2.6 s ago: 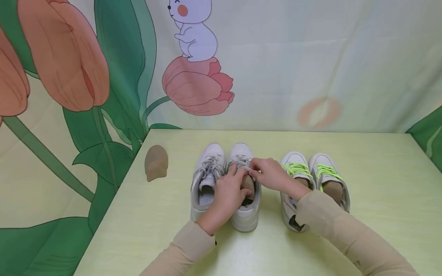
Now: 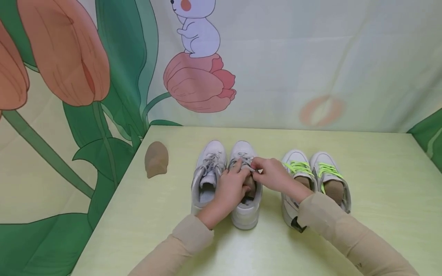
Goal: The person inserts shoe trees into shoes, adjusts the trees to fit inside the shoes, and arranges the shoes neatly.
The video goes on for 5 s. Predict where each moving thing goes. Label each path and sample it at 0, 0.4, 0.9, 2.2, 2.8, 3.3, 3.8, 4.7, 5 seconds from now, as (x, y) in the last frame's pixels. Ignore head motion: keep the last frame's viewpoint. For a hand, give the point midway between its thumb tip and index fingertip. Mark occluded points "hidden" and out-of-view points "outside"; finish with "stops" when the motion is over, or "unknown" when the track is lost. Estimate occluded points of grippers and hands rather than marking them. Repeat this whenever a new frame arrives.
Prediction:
left hand: (242, 176) (240, 176) (237, 177) (240, 175) (240, 176) (234, 171) stops

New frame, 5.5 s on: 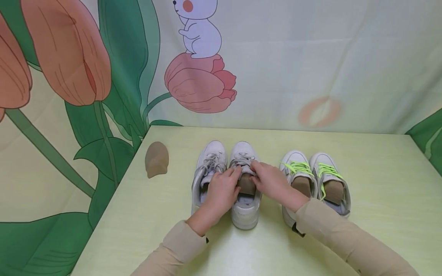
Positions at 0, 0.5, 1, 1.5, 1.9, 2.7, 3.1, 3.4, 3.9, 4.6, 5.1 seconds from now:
left hand: (234, 173) (233, 177) (233, 178) (234, 177) (234, 179) (191, 149) (169, 144) (163, 146) (163, 150) (161, 156) (161, 156)
right hand: (244, 171) (244, 172) (243, 175) (244, 178) (246, 177) (249, 177) (249, 170) (249, 169) (249, 170) (239, 166) (236, 165)

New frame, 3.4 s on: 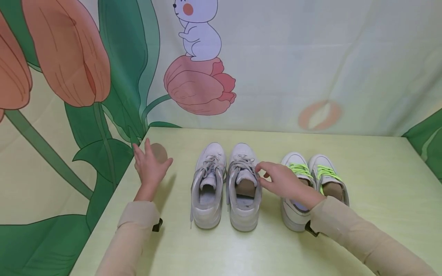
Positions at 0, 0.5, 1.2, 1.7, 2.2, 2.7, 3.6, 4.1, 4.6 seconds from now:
left hand: (162, 147) (163, 151) (160, 158) (160, 157) (160, 158) (160, 158) (157, 158) (159, 159) (162, 156)
right hand: (248, 171) (248, 171) (238, 167) (235, 166) (233, 167) (232, 170) (239, 167) stops

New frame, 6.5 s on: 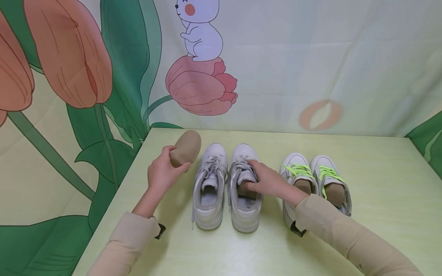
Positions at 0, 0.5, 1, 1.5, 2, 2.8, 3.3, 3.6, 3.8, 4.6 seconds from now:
brown shoe tree: (186, 149) (192, 151) (194, 156) (196, 160) (192, 163) (189, 173) (190, 175) (189, 175) (188, 177) (189, 190)
left hand: (182, 153) (187, 156) (189, 161) (189, 163) (186, 166) (182, 175) (183, 175) (182, 176) (182, 177) (182, 190)
right hand: (239, 168) (238, 167) (236, 164) (227, 163) (217, 169) (208, 171) (206, 171) (205, 171) (205, 169) (206, 167)

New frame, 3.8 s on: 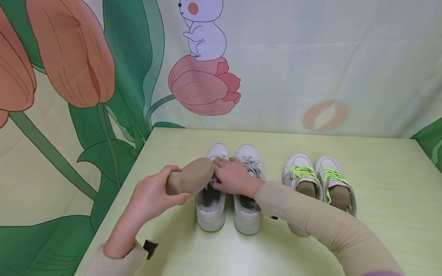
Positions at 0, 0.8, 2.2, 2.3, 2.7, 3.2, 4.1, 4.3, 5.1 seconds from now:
brown shoe tree: (191, 178) (192, 192) (204, 199) (204, 198) (207, 199) (211, 196) (209, 197) (209, 198) (211, 194)
left hand: (184, 178) (184, 191) (196, 197) (196, 197) (198, 197) (202, 197) (202, 189) (206, 195) (207, 192)

